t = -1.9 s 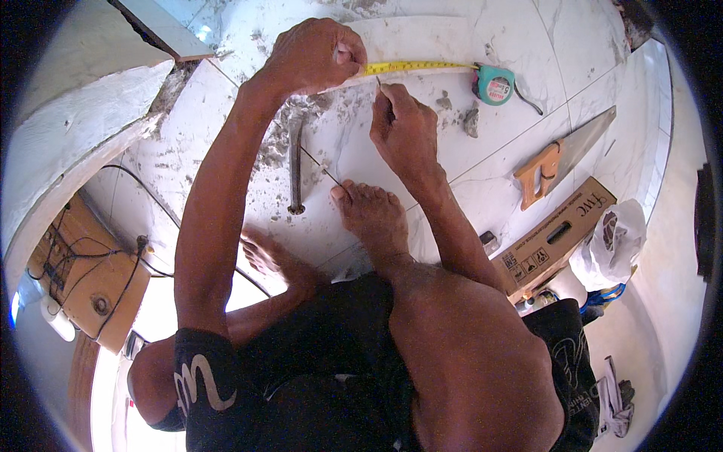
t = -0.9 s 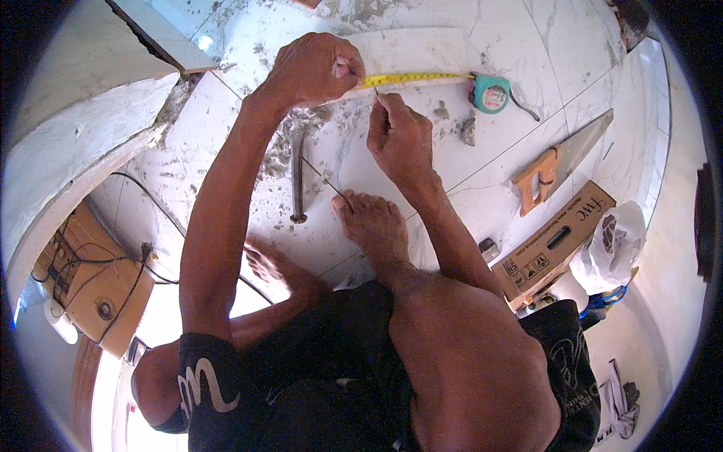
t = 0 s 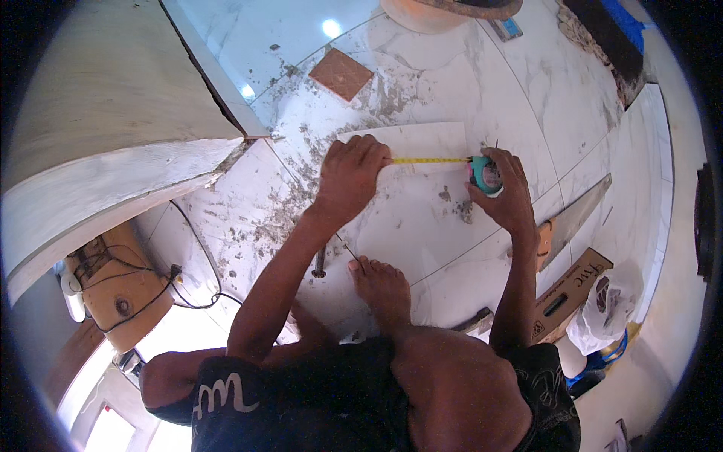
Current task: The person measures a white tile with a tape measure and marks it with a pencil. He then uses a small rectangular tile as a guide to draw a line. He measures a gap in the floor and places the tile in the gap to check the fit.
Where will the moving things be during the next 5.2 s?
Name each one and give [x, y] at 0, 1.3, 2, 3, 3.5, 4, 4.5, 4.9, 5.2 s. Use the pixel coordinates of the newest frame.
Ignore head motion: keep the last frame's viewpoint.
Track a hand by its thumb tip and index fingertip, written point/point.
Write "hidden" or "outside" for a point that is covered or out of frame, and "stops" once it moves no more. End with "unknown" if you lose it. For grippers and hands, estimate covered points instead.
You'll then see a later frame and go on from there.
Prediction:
teal tape measure: [486, 174] [492, 130] stops
long white tile: [409, 147] [409, 147] [409, 147] [409, 147] [409, 147] [402, 148] stops
small brown-backed tile: [341, 73] [341, 73] [365, 106] [350, 170] [368, 166] [365, 119] [346, 123] [343, 155] [349, 159]
thin marking pencil: [497, 145] hidden hidden hidden [430, 92] [413, 59] [399, 67] [460, 122] [460, 139]
left hand: [385, 162]/[383, 159] [307, 335]/[296, 327] [330, 110]/[330, 100] [319, 205]/[365, 144] [366, 219]/[376, 120] [381, 149]/[336, 61] [364, 155]/[328, 74] [359, 183]/[353, 124] [364, 186]/[357, 128]
right hand: [472, 186]/[485, 150] [355, 91]/[373, 55] [389, 94]/[357, 96] [399, 156]/[371, 141] [388, 151]/[391, 116] [378, 110]/[370, 74] [376, 93]/[361, 84] [441, 136]/[438, 127] [444, 154]/[442, 143]

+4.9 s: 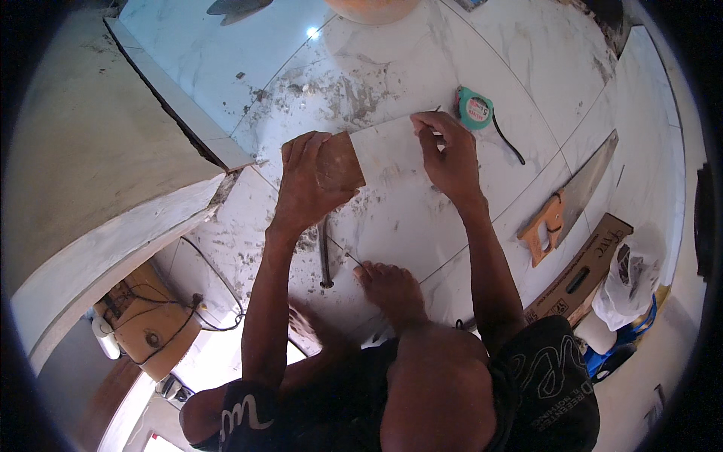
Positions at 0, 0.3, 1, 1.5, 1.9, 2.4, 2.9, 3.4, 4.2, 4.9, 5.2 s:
long white tile: [378, 151] [387, 148] [389, 144] [390, 144] [391, 143] [389, 142] [389, 142] [390, 143] [397, 142] stops
thin marking pencil: [437, 110] [443, 127] [438, 125] [439, 126] [438, 125] [435, 125] [434, 126] [434, 126] [391, 176] [379, 183] [378, 180]
left hand: [349, 191]/[328, 135] [356, 192]/[336, 137] [359, 191]/[340, 138] stops
right hand: [420, 128]/[416, 119] [429, 145]/[424, 134] [428, 141]/[423, 129] [427, 140]/[423, 130] [424, 144]/[421, 131] [422, 149]/[419, 130] [423, 151]/[418, 130] [427, 147]/[419, 130] [398, 193]/[399, 183] [384, 203]/[384, 191] [384, 199]/[382, 186]

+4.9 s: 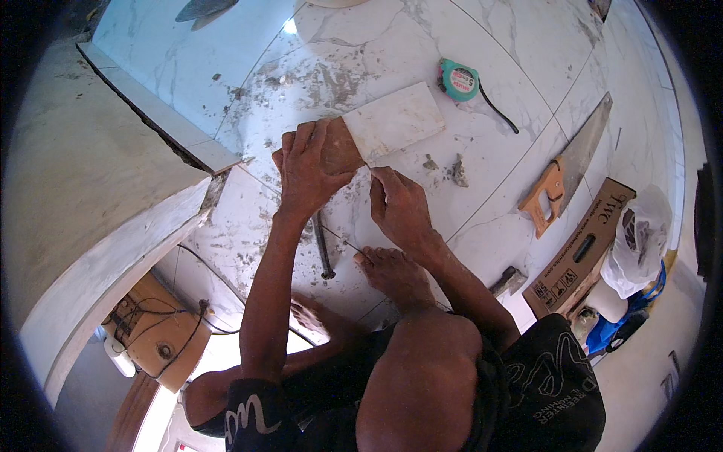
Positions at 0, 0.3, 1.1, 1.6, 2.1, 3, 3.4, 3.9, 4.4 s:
thin marking pencil: [368, 166] [367, 164] [362, 159] [365, 166] [363, 162] [352, 136] [353, 135] [354, 138] [355, 141]
right hand: [376, 186]/[375, 173] [376, 182]/[372, 169] [367, 182]/[363, 168] [369, 187]/[368, 172] [364, 188]/[366, 172] [355, 156]/[355, 144] [357, 153]/[355, 143] [344, 137]/[350, 137] [356, 157]/[358, 149]

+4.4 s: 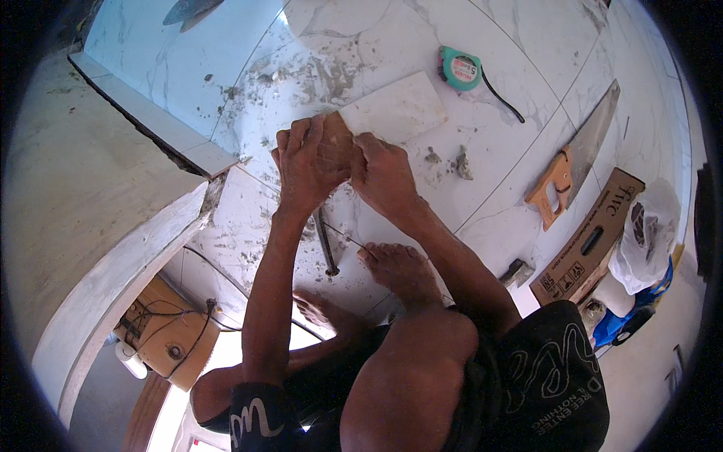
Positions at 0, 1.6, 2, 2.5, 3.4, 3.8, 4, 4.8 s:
thin marking pencil: [352, 136] [366, 166] [362, 158] [356, 145] [369, 159] [366, 162] [366, 162] [357, 146]
right hand: [354, 152]/[356, 143] [370, 186]/[373, 175] [356, 152]/[354, 142] [357, 156]/[359, 149] [377, 175]/[375, 168] [375, 181]/[371, 170] [373, 185]/[371, 171] [360, 175]/[360, 153]

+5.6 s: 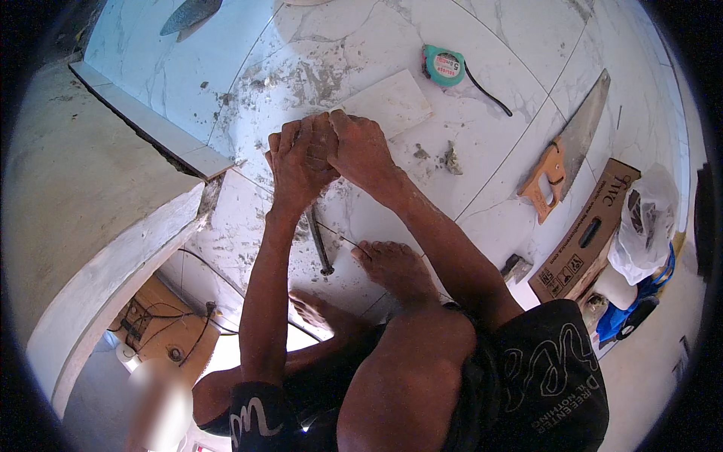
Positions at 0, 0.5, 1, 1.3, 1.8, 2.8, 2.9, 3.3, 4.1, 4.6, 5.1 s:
teal tape measure: [444, 67] [444, 67] [444, 67] [444, 67] [444, 67] [448, 45] [443, 33] [376, 117] [222, 369] [268, 362] [287, 388]
long white tile: [377, 107] [377, 107] [339, 136] [339, 163] [311, 214] [282, 299] [272, 307] [268, 387] [279, 387] [285, 385] [269, 371]
small brown-backed tile: [320, 141] [314, 147] [273, 212] [304, 210] [291, 236] [261, 295] [250, 302] [247, 376] [298, 384] [293, 379] [314, 333]
thin marking pencil: [383, 125] [408, 110] [349, 85] [345, 106] [318, 145] hidden hidden hidden hidden hidden hidden
left hand: [336, 171]/[315, 119] [336, 171]/[302, 122] [284, 223]/[282, 192] [312, 227]/[313, 186] [285, 255]/[293, 203] [264, 293]/[275, 252] [260, 303]/[268, 263] [256, 382]/[255, 347] [308, 388]/[287, 353] [300, 379]/[283, 348] [340, 317]/[304, 320]
right hand: [327, 135]/[332, 128] [417, 138]/[404, 120] [389, 141]/[355, 92] [387, 163]/[351, 115] [367, 202]/[324, 154] [427, 50]/[451, 24] [423, 46]/[441, 21] [403, 60]/[407, 41] [236, 364]/[229, 332] [290, 374]/[295, 356] [303, 389]/[291, 368]

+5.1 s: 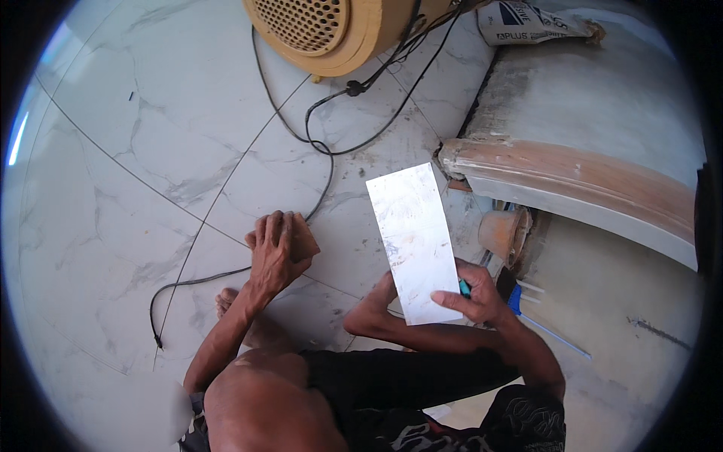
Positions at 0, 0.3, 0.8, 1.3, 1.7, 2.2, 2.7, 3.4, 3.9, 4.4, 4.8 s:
teal tape measure: [464, 288] [454, 308] [441, 304] [437, 302] [435, 304] [439, 300] [430, 305] [434, 299] [436, 298] [431, 301] [427, 303]
long white tile: [415, 242] [413, 260] [396, 260] [392, 261] [390, 262] [391, 262] [388, 262] [386, 258] [389, 262] [383, 265] [381, 289]
left hand: [303, 263]/[289, 214] [303, 254]/[286, 209] [378, 241]/[379, 219] [393, 226]/[383, 213] [384, 238]/[377, 216] [383, 241]/[376, 213] [403, 228]/[384, 214] [381, 223]/[363, 209] [379, 235]/[360, 208] [377, 195]/[361, 216] [417, 224]/[403, 170]
right hand: [436, 297]/[427, 273] [426, 313]/[418, 295] [415, 314]/[406, 292] [412, 309]/[400, 291] [410, 310]/[398, 290] [414, 307]/[399, 289] [405, 307]/[395, 288] [409, 304]/[399, 287] [412, 304]/[401, 289] [406, 308]/[396, 291] [403, 310]/[393, 296]

